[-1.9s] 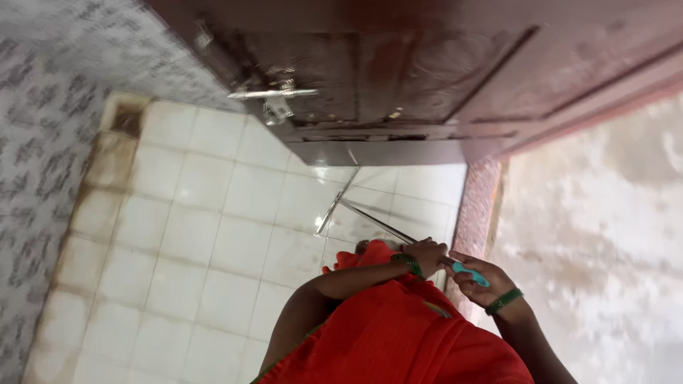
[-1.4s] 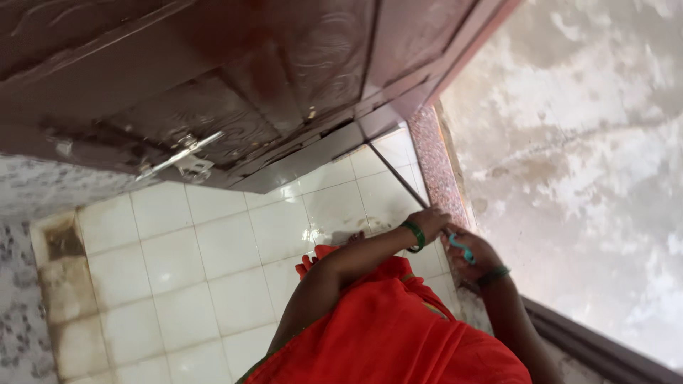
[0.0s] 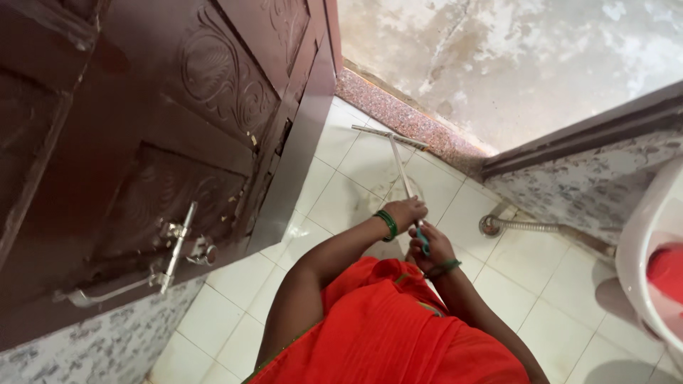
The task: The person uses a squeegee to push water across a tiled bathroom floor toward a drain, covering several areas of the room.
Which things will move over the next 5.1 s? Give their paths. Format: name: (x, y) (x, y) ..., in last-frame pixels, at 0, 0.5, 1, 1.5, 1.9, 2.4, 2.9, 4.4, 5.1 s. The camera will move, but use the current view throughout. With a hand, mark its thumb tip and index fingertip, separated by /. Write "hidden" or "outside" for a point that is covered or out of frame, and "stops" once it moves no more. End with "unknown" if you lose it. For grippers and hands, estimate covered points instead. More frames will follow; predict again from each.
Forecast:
metal floor squeegee with teal grip: (403, 177) (436, 132) (419, 247) (406, 256) (414, 198) (411, 250) (406, 326) (390, 285) (412, 328)
left hand: (416, 219)/(419, 216) (445, 196)/(451, 188) (430, 333)/(433, 321) (402, 330)/(411, 323) (402, 255)/(408, 248) (408, 332)/(421, 315) outside (397, 378)/(416, 353) outside
right hand: (422, 225)/(417, 219) (450, 206)/(451, 191) (437, 345)/(439, 332) (409, 344)/(411, 330) (403, 262)/(402, 253) (415, 335)/(418, 323) outside (411, 382)/(414, 368) outside

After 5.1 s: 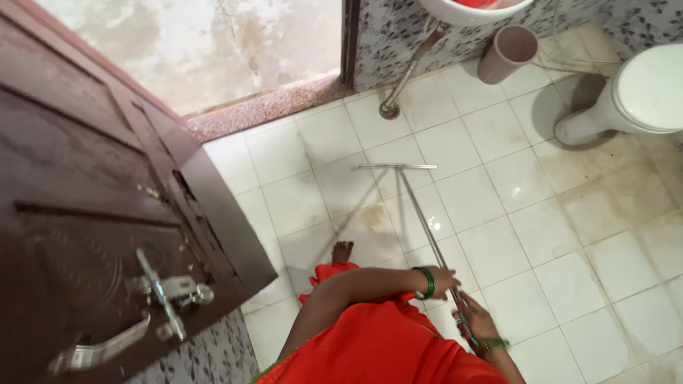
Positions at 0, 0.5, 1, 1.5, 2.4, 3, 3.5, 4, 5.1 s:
metal floor squeegee with teal grip: (426, 227) (441, 163) (434, 208) (470, 290) (384, 201) (479, 275) (498, 218) (510, 138) (475, 163)
left hand: (445, 301)/(460, 284) (426, 213)/(439, 208) (447, 280)/(467, 260) (458, 340)/(482, 324) (422, 263)/(430, 241) (517, 367)/(548, 347) (495, 286)/(508, 276) (489, 196)/(499, 189) (409, 198)/(425, 199)
right hand: (462, 302)/(457, 290) (445, 211)/(447, 208) (469, 283)/(468, 274) outside/(514, 370) (437, 264)/(434, 253) (558, 378)/(550, 362) (512, 287)/(508, 280) (495, 195)/(496, 190) (417, 194)/(420, 196)

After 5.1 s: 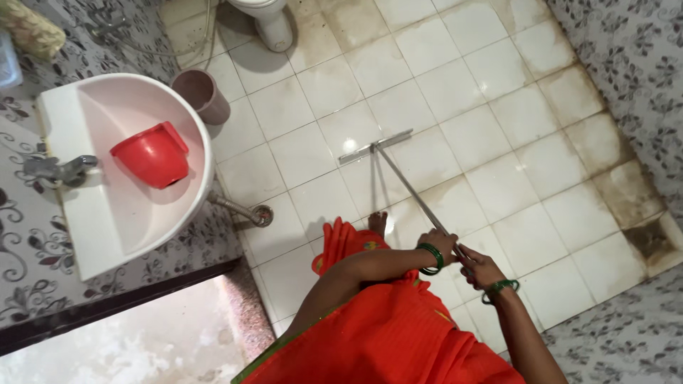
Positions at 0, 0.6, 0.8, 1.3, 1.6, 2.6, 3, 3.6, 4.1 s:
metal floor squeegee with teal grip: (412, 192) (397, 174) (391, 132) (390, 160) (387, 257) (472, 239) (477, 247) (374, 293) (433, 232)
left hand: (458, 261)/(451, 241) (411, 240)/(413, 223) (397, 202)/(403, 185) (383, 231)/(391, 219) (360, 349)/(372, 332) (434, 286)/(446, 285) (422, 294)/(442, 292) (326, 379)/(347, 369) (390, 288)/(399, 287)
right hand: (462, 258)/(456, 249) (416, 234)/(415, 225) (403, 191)/(395, 192) (389, 227)/(390, 222) (365, 354)/(373, 341) (442, 281)/(429, 282) (438, 292)/(432, 285) outside/(343, 371) (397, 289)/(395, 279)

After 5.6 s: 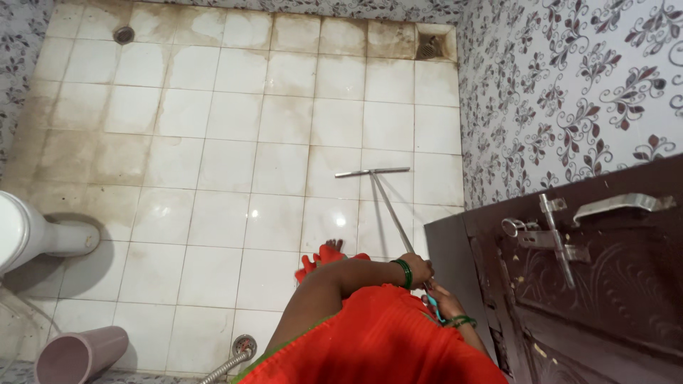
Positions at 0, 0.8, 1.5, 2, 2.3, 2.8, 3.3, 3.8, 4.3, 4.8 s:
metal floor squeegee with teal grip: (396, 220) (359, 97) (316, 117) (266, 129) (271, 108) (374, 90) (359, 75) (275, 56) (347, 75) (400, 131)
left hand: (420, 289)/(426, 277) (380, 141)/(381, 136) (362, 162)/(358, 152) (322, 138)/(312, 130) (332, 101)/(317, 95) (451, 97)/(438, 73) (423, 90)/(416, 69) (327, 78)/(314, 65) (411, 107)/(404, 87) (439, 190)/(441, 175)
right hand: (428, 288)/(422, 277) (380, 140)/(373, 138) (365, 164)/(360, 155) (324, 134)/(316, 133) (330, 102)/(322, 104) (450, 85)/(438, 80) (427, 76)/(418, 73) (321, 71)/(316, 74) (414, 93)/(408, 92) (448, 182)/(443, 176)

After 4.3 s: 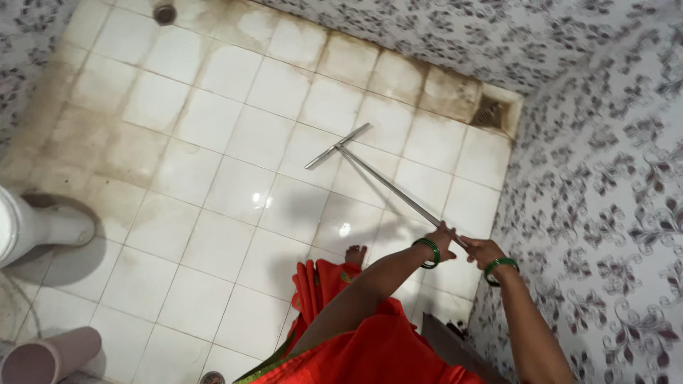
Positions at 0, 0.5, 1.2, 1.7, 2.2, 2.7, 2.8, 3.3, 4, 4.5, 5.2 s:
metal floor squeegee with teal grip: (393, 189) (434, 282) (420, 315) (440, 205) (414, 284) (380, 354) (380, 335) (423, 193) (441, 318) outside (428, 305)
left hand: (456, 260)/(455, 227) (458, 373)/(465, 350) outside (418, 270)/(428, 259) (407, 373)/(412, 354) outside outside (409, 249)/(421, 238) outside/(424, 381) outside (416, 369)/(422, 359)
right hand: (465, 246)/(458, 236) (472, 376)/(468, 360) outside (428, 265)/(426, 257) (410, 373)/(413, 359) outside outside (420, 241)/(416, 235) outside outside (423, 378)/(419, 363)

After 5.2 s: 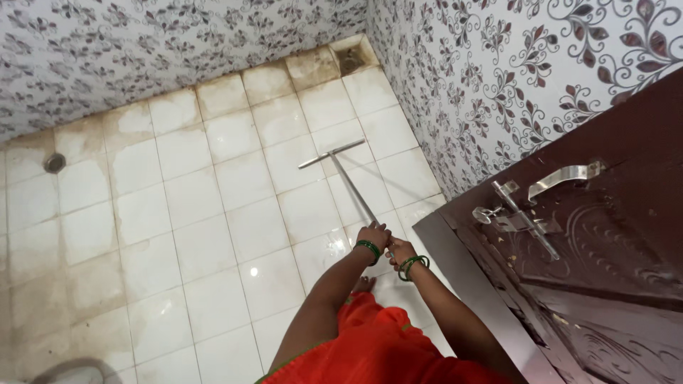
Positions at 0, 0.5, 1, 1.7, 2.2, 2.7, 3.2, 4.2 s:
metal floor squeegee with teal grip: (356, 194) (396, 272) outside outside outside outside outside outside
left hand: (385, 245)/(385, 237) (456, 339)/(450, 321) outside outside outside outside outside outside
right hand: (389, 244)/(384, 239) (461, 347)/(454, 324) outside outside outside outside outside outside

